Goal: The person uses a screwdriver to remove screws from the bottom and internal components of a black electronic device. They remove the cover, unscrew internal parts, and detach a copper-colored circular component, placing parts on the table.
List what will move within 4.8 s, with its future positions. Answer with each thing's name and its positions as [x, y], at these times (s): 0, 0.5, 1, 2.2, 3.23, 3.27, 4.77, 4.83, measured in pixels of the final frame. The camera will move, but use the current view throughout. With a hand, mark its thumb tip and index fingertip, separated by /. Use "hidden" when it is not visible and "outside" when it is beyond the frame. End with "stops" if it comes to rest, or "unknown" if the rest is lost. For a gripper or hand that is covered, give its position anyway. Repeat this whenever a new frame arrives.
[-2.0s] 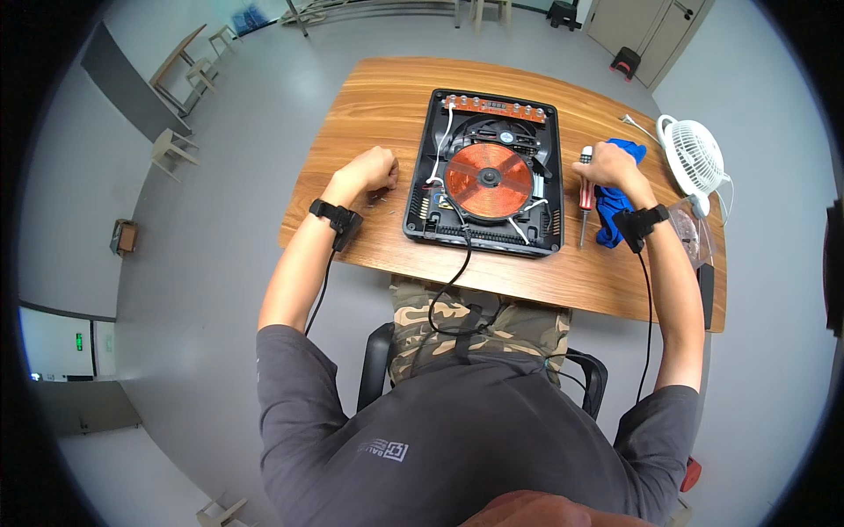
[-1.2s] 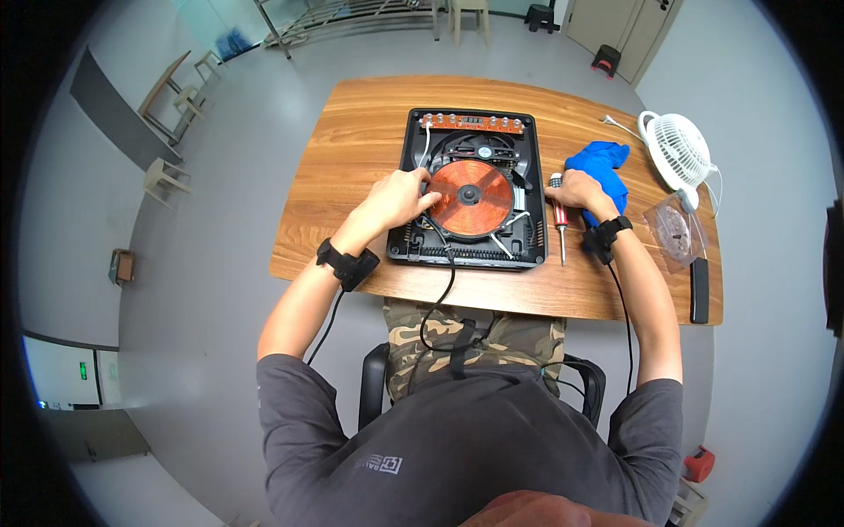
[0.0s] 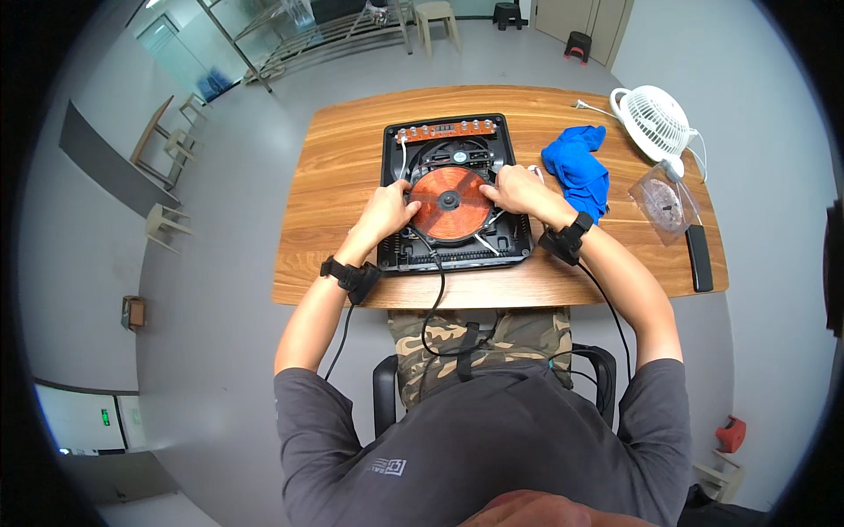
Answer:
red-handled screwdriver: [537, 178] [537, 178] [537, 178] [537, 178] [513, 210] [513, 208] [348, 178] [347, 179]
round copper coil: [450, 200] [448, 192] [469, 156] [458, 169] [440, 179] stops
left hand: [417, 204]/[406, 188] [414, 195]/[402, 184] [437, 157]/[424, 142] [424, 159]/[421, 156] [393, 197]/[385, 180] [393, 196]/[385, 180] [414, 192]/[414, 180] [414, 191]/[414, 180]
right hand: [482, 192]/[503, 192] [478, 176]/[499, 188] [500, 141]/[519, 155] [517, 140]/[535, 149] [532, 181]/[544, 183] [534, 179]/[545, 182] [386, 170]/[395, 144] [387, 169]/[395, 144]

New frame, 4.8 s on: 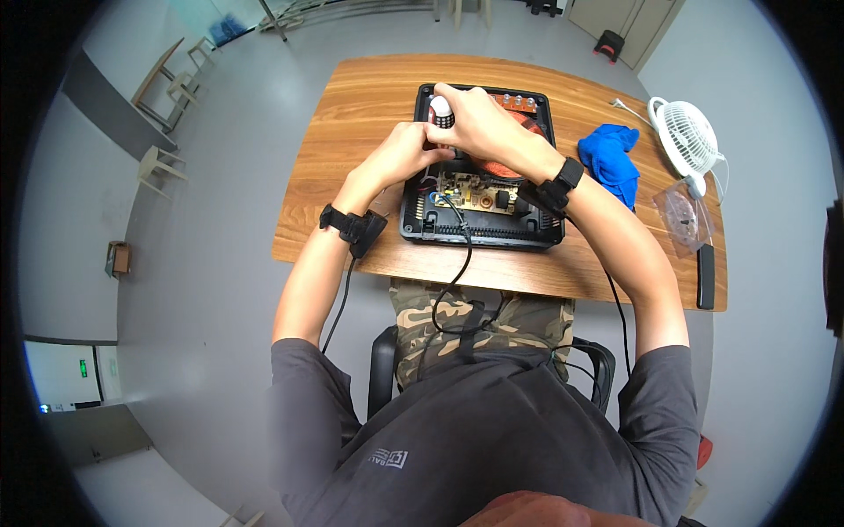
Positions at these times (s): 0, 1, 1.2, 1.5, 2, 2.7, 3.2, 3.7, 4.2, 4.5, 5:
red-handled screwdriver: [443, 120] [432, 128] [430, 127] [435, 131] [434, 133] [433, 129] [434, 122] [431, 132] [434, 122] [436, 123] [435, 116]
right hand: [427, 127]/[439, 102] [413, 122]/[454, 119] [426, 121]/[437, 109] [414, 122]/[453, 115] [422, 124]/[441, 108] [418, 121]/[449, 111] [422, 130]/[436, 114] [414, 128]/[440, 107] [423, 130]/[440, 110] [428, 128]/[445, 107] [428, 124]/[441, 100]

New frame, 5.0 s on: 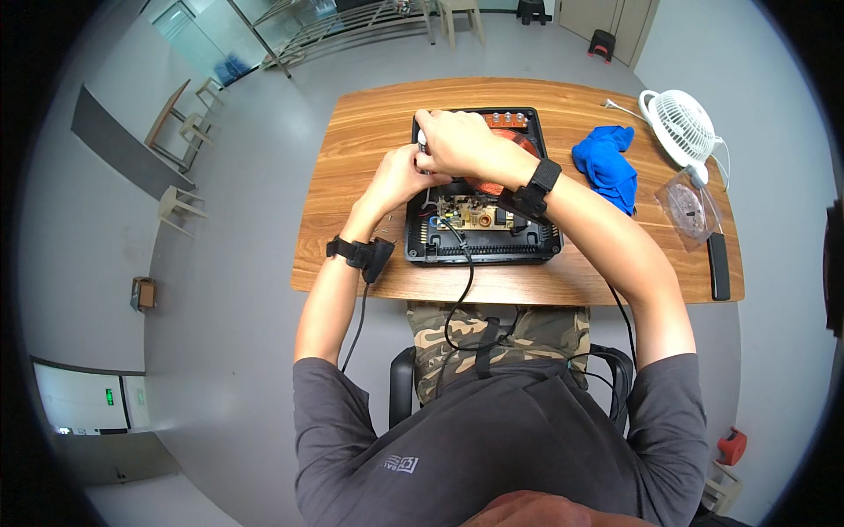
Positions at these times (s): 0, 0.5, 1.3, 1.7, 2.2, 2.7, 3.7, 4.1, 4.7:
red-handled screwdriver: [423, 145] [426, 146] [418, 144] [420, 142] [414, 141] [420, 129] [447, 168] [437, 167] [436, 173]
left hand: [444, 181]/[432, 169] [444, 184]/[432, 168] [441, 179]/[422, 167] [423, 193]/[420, 178] [414, 196]/[409, 189] [375, 207]/[374, 205] [386, 188]/[387, 179] [436, 192]/[436, 180] [436, 195]/[436, 189]
right hand: [418, 153]/[429, 129] [416, 155]/[433, 129] [405, 150]/[428, 128] [401, 132]/[428, 113] [393, 123]/[426, 109] [399, 110]/[434, 100] [428, 155]/[453, 136] [419, 165]/[443, 145] [422, 173]/[443, 154]

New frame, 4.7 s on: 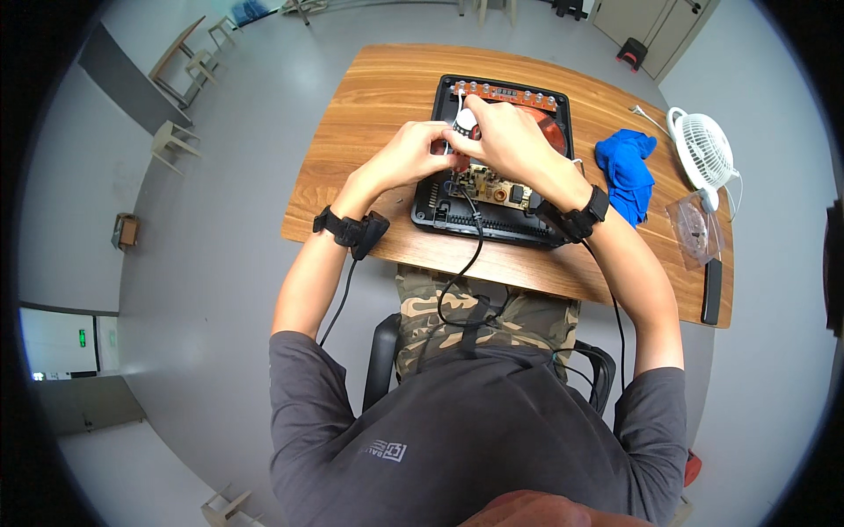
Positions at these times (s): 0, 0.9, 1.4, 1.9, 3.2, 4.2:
red-handled screwdriver: [463, 137] [456, 136] [454, 139] [452, 137] [452, 140] [441, 142]
left hand: [457, 160]/[458, 153] [467, 170]/[449, 148] [452, 163]/[447, 156] [454, 169]/[441, 152] stops
right hand: [449, 133]/[473, 119] [434, 136]/[464, 123] [444, 142]/[464, 122] [444, 143]/[455, 124] [443, 142]/[451, 125] [438, 150]/[444, 129]

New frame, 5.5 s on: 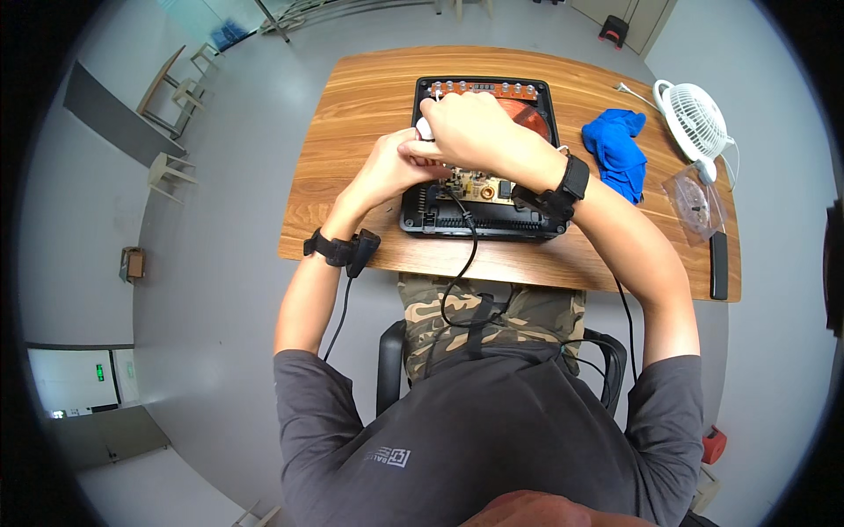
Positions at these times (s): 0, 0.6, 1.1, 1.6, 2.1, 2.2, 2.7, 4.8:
red-handled screwdriver: [426, 137] [418, 143] [423, 136] [419, 125] [439, 79] [481, 80] [596, 169] [589, 194]
left hand: [445, 173]/[434, 155] [438, 167]/[429, 148] [412, 179]/[414, 163] [417, 188]/[410, 179] [374, 179]/[373, 174] [369, 178]/[368, 173] [372, 173]/[371, 169] [459, 127]/[448, 113]
right hand: [415, 144]/[441, 123] [408, 156]/[432, 129] [410, 141]/[431, 119] [399, 120]/[428, 101] [435, 49]/[453, 59] [475, 49]/[491, 66] [580, 139]/[601, 142] [527, 107]/[534, 111]

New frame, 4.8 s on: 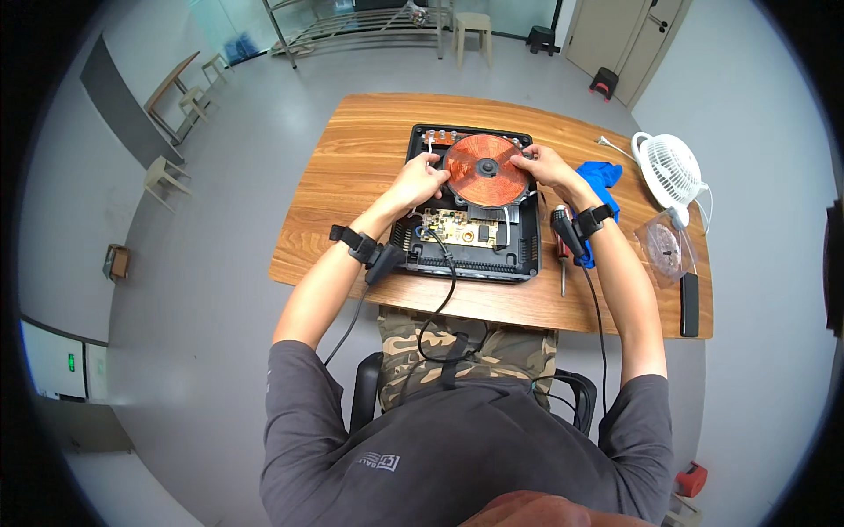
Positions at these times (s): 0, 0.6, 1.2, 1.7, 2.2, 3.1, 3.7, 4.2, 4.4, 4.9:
round copper coil: [487, 167] [502, 175] [501, 163] [505, 148] [510, 119] [523, 152] [508, 166] [501, 183] stops
yellow circuit board: [460, 229] [460, 229] [468, 231] [467, 224] [476, 209] [494, 227] [489, 226] [491, 231] [491, 232] [482, 235]
left hand: [445, 174]/[436, 160] [444, 198]/[449, 186] [453, 245]/[454, 211] [450, 236]/[449, 204] [461, 225]/[462, 187] [488, 233]/[483, 205] [442, 213]/[444, 208] [448, 221]/[446, 215] stops
right hand: [509, 158]/[516, 162] [530, 150]/[525, 157] [537, 148]/[529, 153] [546, 137]/[537, 142] [559, 114]/[547, 115] [565, 139]/[554, 141] [544, 152]/[534, 155] [529, 172]/[538, 175] [521, 179]/[534, 164] [472, 228]/[463, 225]

